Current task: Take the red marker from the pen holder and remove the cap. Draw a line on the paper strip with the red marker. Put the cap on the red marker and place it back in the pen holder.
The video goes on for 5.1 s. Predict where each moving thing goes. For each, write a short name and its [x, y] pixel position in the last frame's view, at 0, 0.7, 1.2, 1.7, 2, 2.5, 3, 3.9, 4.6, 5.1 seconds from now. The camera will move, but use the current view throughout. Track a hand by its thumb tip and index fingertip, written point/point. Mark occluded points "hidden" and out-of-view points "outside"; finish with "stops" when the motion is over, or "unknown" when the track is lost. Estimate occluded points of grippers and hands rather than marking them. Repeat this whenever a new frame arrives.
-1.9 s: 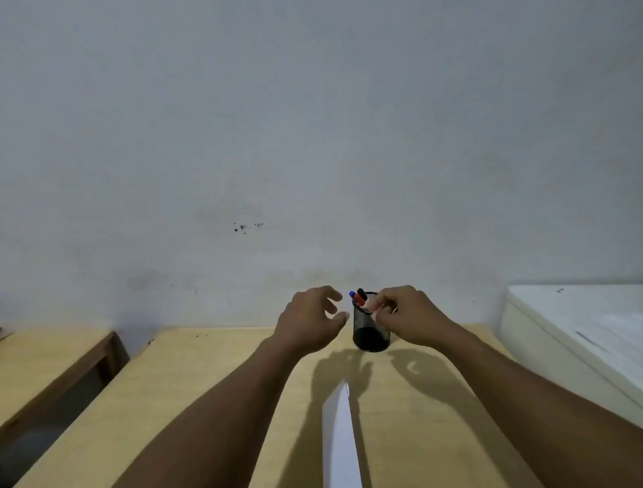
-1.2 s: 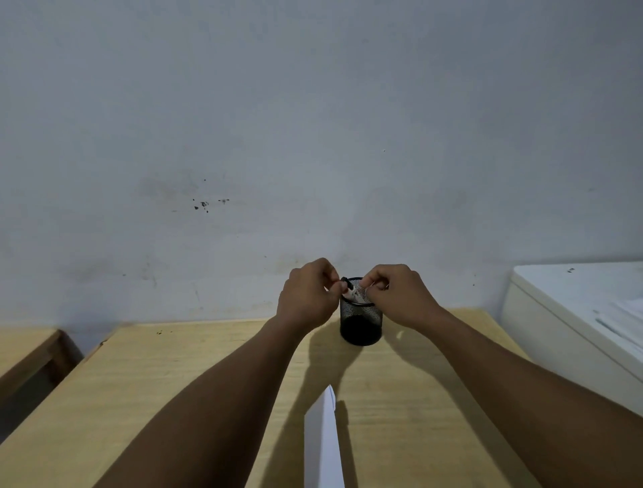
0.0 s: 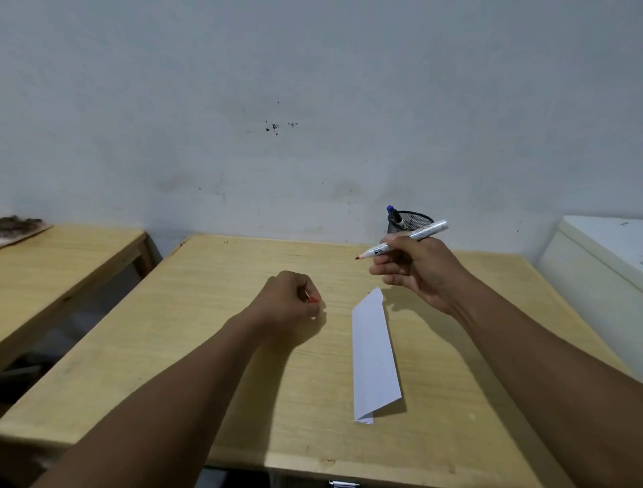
red marker: [403, 239] [401, 247] [404, 286] [392, 290] [391, 291] [421, 254] [418, 207] [429, 182] [410, 232] [406, 231]
red marker cap: [312, 300] [326, 313] hidden hidden hidden [325, 305] [342, 218] [387, 187] [401, 217] [398, 216]
left hand: [315, 309]/[317, 309] [365, 337]/[357, 305] [369, 346]/[357, 304] [368, 347]/[346, 295] [368, 347]/[346, 296] [345, 315]/[333, 290] [342, 206]/[342, 219] [388, 177]/[386, 192] [397, 214]/[404, 212] [388, 205]/[393, 208]
right hand: [385, 239]/[380, 247] [376, 251]/[377, 254] [376, 291]/[378, 298] [363, 296]/[367, 302] [362, 297]/[366, 303] [391, 252]/[385, 265] [392, 210]/[386, 215] [405, 174]/[399, 203] [434, 211]/[440, 222] [432, 206]/[436, 216]

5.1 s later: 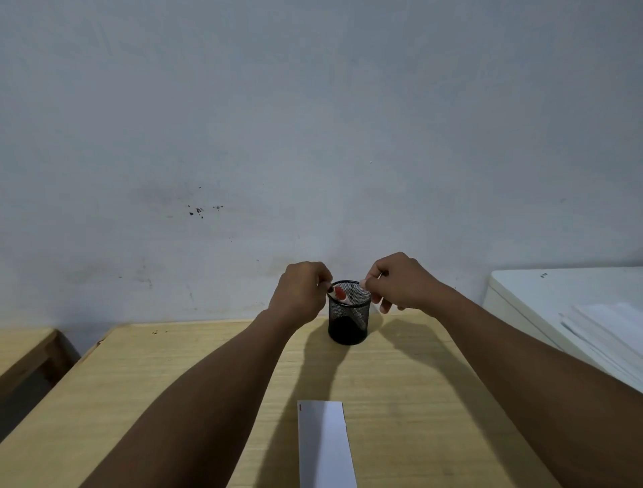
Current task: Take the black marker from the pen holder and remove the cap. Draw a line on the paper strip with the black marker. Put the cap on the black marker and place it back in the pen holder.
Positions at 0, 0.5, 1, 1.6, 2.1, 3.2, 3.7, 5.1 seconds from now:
black marker: [343, 305] [295, 272] [300, 331] [351, 335] [348, 362] [341, 388] [354, 341] [338, 285]
black marker cap: [330, 289] [270, 257] [255, 351] [235, 402] [270, 417] [272, 420] [273, 407] [304, 280]
left hand: [323, 282]/[329, 284] [263, 244]/[271, 250] [259, 345]/[262, 352] [245, 406]/[246, 403] [299, 418]/[281, 396] [312, 447]/[281, 393] [276, 393]/[272, 404] [300, 271]/[299, 283]
right hand: [365, 283]/[370, 292] [307, 265]/[304, 297] [288, 318]/[296, 327] [341, 335]/[338, 340] [323, 366]/[323, 370] [315, 397]/[319, 401] [327, 338]/[329, 346] [333, 302]/[349, 320]

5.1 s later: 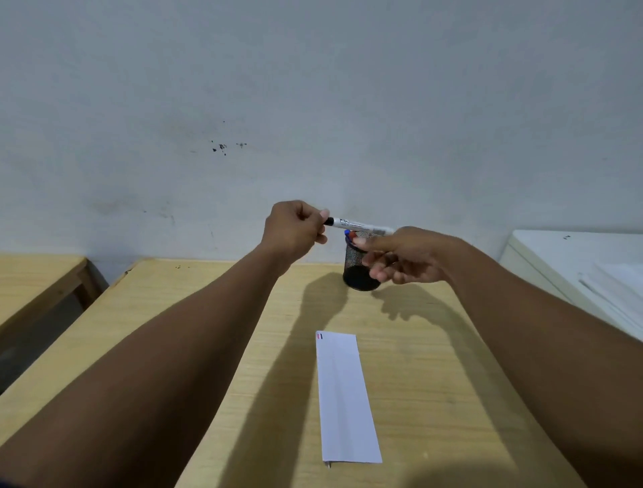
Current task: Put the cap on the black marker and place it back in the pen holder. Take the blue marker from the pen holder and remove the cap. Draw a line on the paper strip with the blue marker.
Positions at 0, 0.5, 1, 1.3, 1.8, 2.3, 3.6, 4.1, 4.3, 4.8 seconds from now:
black marker: [361, 227] [368, 255] stops
black marker cap: [328, 221] [358, 233] [351, 234] stops
blue marker: [356, 252] [358, 252] [360, 252] [335, 215] [293, 245] [307, 278] [367, 313] [352, 316] [353, 315] [371, 299]
blue marker cap: [348, 233] [347, 233] [347, 233] [318, 198] [249, 235] [266, 291] [301, 343] [298, 344] stops
left hand: [323, 212]/[321, 224] [361, 214]/[356, 222] [346, 230]/[345, 229] [312, 186]/[312, 190] [242, 227]/[244, 233] [269, 279]/[275, 292] [325, 356]/[303, 345] [327, 358]/[300, 344] [328, 358]/[300, 344] [305, 344]/[298, 346]
right hand: [354, 244]/[368, 263] [387, 241]/[386, 243] [389, 232]/[384, 237] [378, 226]/[373, 230] [313, 265]/[317, 256] [301, 278]/[308, 274] [336, 322]/[337, 327] [324, 329]/[327, 331] [323, 328]/[327, 330] [338, 302]/[343, 305]

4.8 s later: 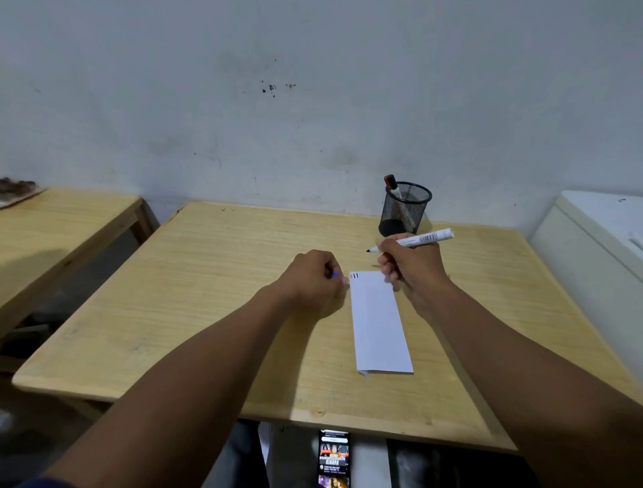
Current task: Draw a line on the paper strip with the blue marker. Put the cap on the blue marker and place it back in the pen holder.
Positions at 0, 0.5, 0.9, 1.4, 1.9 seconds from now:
blue marker: [411, 241] [419, 172] [416, 166] [396, 158] [407, 190]
blue marker cap: [335, 276] [348, 183] [363, 178] [367, 153] [398, 164]
left hand: [344, 279]/[337, 281] [345, 178]/[348, 187] [360, 170]/[362, 182] [366, 145]/[365, 156] [408, 166]/[401, 164]
right hand: [378, 243]/[382, 246] [396, 175]/[388, 180] [391, 168]/[385, 173] [412, 154]/[419, 186] [426, 176]/[434, 182]

